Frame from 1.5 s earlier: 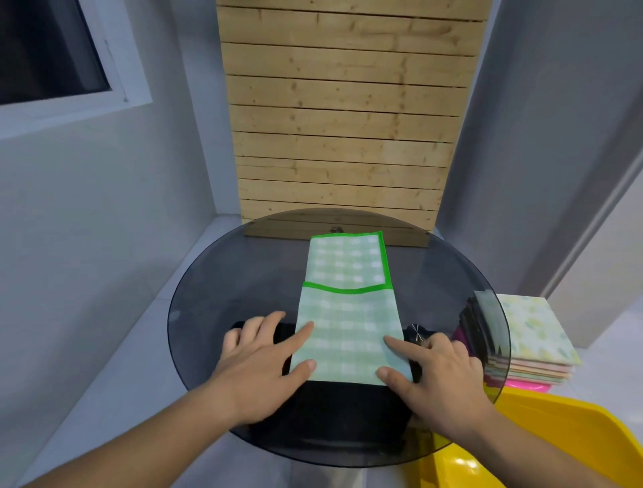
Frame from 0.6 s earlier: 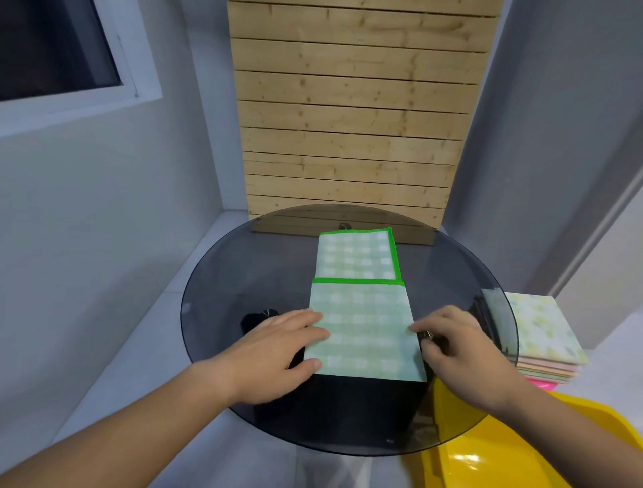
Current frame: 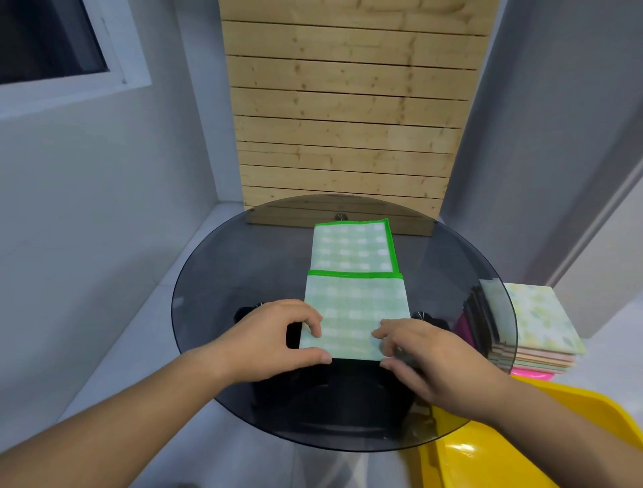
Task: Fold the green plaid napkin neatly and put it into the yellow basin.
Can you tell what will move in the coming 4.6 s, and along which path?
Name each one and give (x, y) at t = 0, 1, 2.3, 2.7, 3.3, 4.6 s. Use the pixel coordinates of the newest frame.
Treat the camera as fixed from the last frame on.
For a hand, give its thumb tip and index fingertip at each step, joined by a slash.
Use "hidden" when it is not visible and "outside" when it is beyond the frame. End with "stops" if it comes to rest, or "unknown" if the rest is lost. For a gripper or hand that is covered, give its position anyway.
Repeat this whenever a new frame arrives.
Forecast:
green plaid napkin: (355, 292) (380, 284) (369, 293) (371, 292) (370, 294) (365, 292)
left hand: (331, 360)/(319, 338) (331, 294)/(340, 289) (334, 310)/(324, 294) (338, 309)/(325, 292) (363, 319)/(364, 284) (345, 303)/(352, 284)
right hand: (383, 363)/(388, 359) (421, 247)/(418, 262) (401, 322)/(408, 298) (401, 320)/(407, 302) (401, 320)/(406, 304) (400, 300)/(393, 282)

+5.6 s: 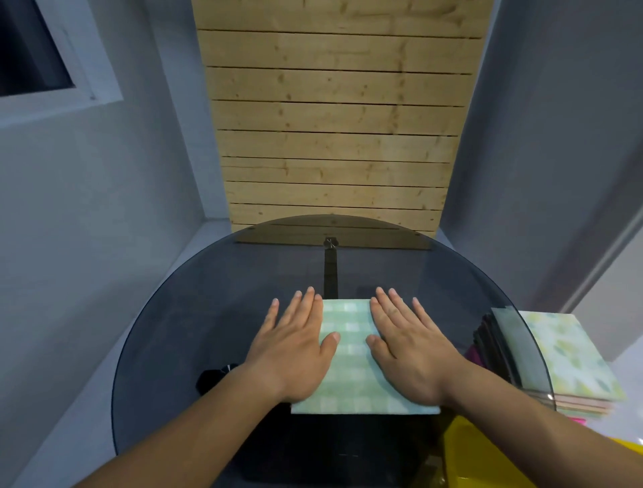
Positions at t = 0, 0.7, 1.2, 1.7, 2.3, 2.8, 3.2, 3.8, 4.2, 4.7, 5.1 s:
green plaid napkin: (355, 355) (361, 353) (364, 356) (427, 356) outside (573, 341) (562, 347) (554, 349) (549, 350) (550, 356) (601, 366)
stack of folded napkins: (556, 363) (556, 363) (556, 363) (556, 363) (556, 363) (556, 363) (556, 363) (573, 403) (569, 404) (571, 410) (633, 435)
left hand: (336, 329)/(318, 290) (330, 326)/(311, 279) (317, 343)/(298, 329) (393, 361)/(373, 333) outside/(607, 309) (567, 341)/(517, 318) (559, 344)/(517, 325) (543, 327)/(501, 341) (526, 331)/(505, 345) (521, 339)/(505, 349) (561, 344)/(551, 354)
right hand: (368, 331)/(371, 291) (391, 321)/(410, 286) (413, 338)/(429, 341) (481, 350)/(482, 324) outside (618, 343)/(606, 327) (598, 348)/(597, 336) (590, 339)/(569, 358) (583, 339)/(560, 356) (583, 344)/(565, 355) outside/(621, 364)

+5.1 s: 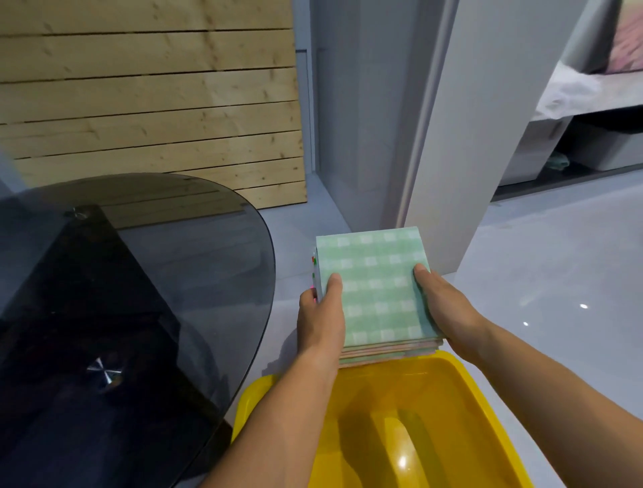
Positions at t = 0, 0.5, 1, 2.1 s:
green plaid napkin: (376, 287) (382, 419) (373, 484) outside
stack of folded napkins: (387, 352) outside outside hidden
left hand: (333, 274)/(333, 286) (330, 399)/(325, 401) (324, 469)/(321, 470) (333, 461)/(314, 456)
right hand: (419, 263)/(399, 279) (451, 389)/(417, 402) (403, 445)/(388, 445) (373, 461)/(389, 446)

